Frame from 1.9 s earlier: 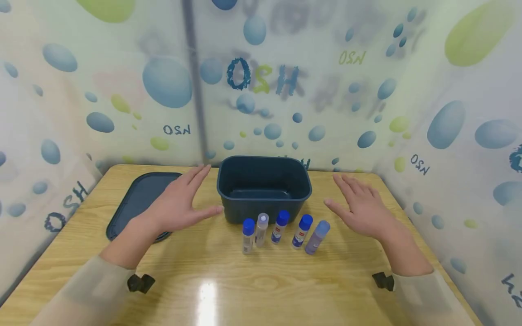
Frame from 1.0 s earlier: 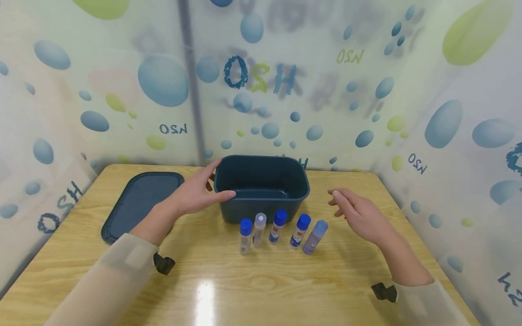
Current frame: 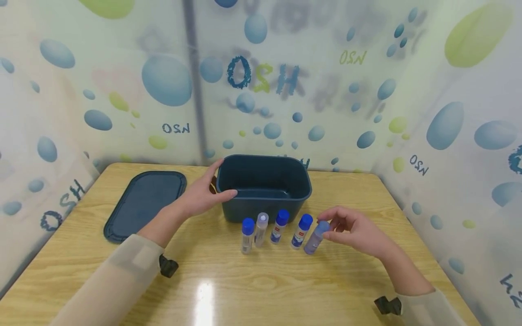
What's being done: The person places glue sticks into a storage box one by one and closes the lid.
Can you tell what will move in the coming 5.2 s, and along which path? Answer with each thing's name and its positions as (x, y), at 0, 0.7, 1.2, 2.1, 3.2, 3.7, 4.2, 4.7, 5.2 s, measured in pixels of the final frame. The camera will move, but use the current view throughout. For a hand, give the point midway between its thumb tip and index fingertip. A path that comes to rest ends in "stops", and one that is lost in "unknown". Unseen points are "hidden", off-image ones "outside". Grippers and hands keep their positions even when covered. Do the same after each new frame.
translucent glue stick with light blue cap: (317, 237) (317, 237) (328, 231) (340, 180) (277, 158) (261, 158) (253, 163) (248, 172) (248, 178)
right hand: (317, 228) (318, 229) (330, 220) (343, 167) (275, 142) (258, 143) (249, 150) (243, 161) (244, 166)

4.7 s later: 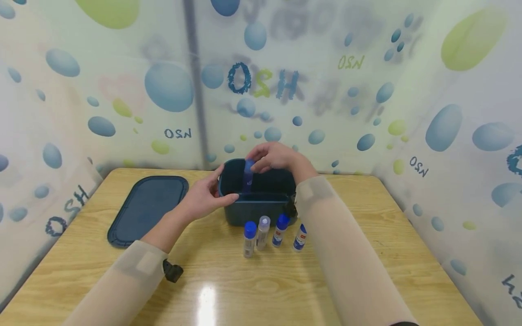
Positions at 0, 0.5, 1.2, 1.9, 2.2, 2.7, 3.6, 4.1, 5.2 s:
right hand: (244, 164) (245, 169) (243, 171) (247, 166) (252, 161) (265, 159) (304, 196) (316, 217) (307, 225)

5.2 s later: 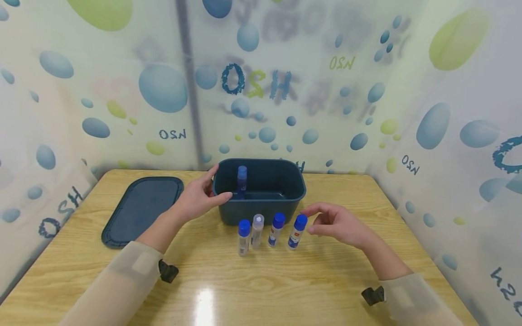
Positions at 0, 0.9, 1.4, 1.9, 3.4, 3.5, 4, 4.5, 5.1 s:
white glue stick with dark blue cap: (298, 231) (298, 232) (297, 232) (301, 232) (306, 193) (305, 188) (297, 165) (285, 165) (270, 171)
right hand: (301, 223) (296, 224) (297, 225) (300, 224) (306, 180) (305, 174) (297, 149) (284, 149) (268, 157)

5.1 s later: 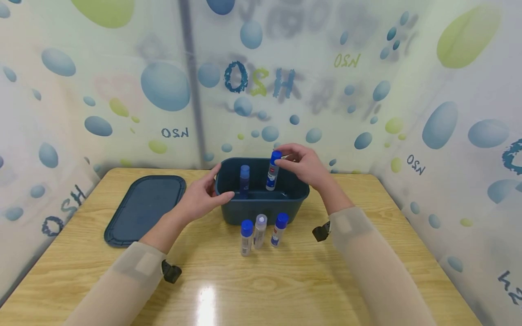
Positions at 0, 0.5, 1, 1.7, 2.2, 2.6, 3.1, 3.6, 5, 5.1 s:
white glue stick with dark blue cap: (273, 170) (266, 170) (263, 174) (261, 180) stops
right hand: (271, 156) (264, 156) (260, 161) (258, 169) (258, 171) (256, 170) (257, 167) (260, 163) (282, 176) (285, 181)

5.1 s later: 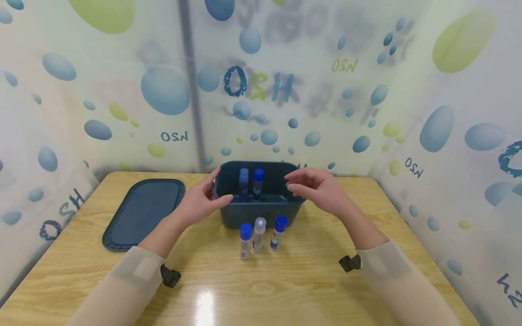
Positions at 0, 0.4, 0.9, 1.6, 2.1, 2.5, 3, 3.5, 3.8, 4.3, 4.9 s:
white glue stick with dark blue cap: (278, 233) (278, 233) (278, 233) (278, 233) (278, 234) (281, 239) (288, 240) (291, 237) (294, 229) (298, 202) (297, 179)
right hand: (284, 184) (293, 209) (294, 225) (276, 225) (276, 227) (278, 230) (285, 229) (290, 225) (293, 216) (299, 186) (297, 163)

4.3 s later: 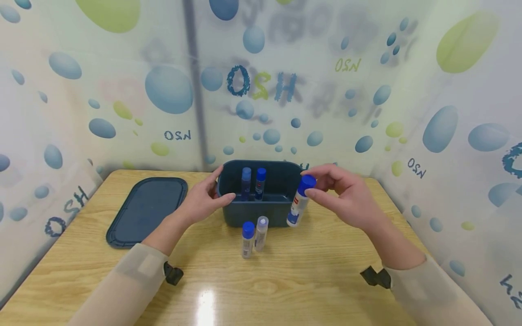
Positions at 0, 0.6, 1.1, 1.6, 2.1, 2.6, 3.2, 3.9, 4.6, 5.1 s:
white glue stick with dark blue cap: (300, 201) (299, 179) (289, 177) (281, 176) (278, 173) (275, 178) (276, 182) stops
right hand: (302, 185) (300, 163) (287, 162) (278, 162) (275, 160) (272, 165) (272, 170) stops

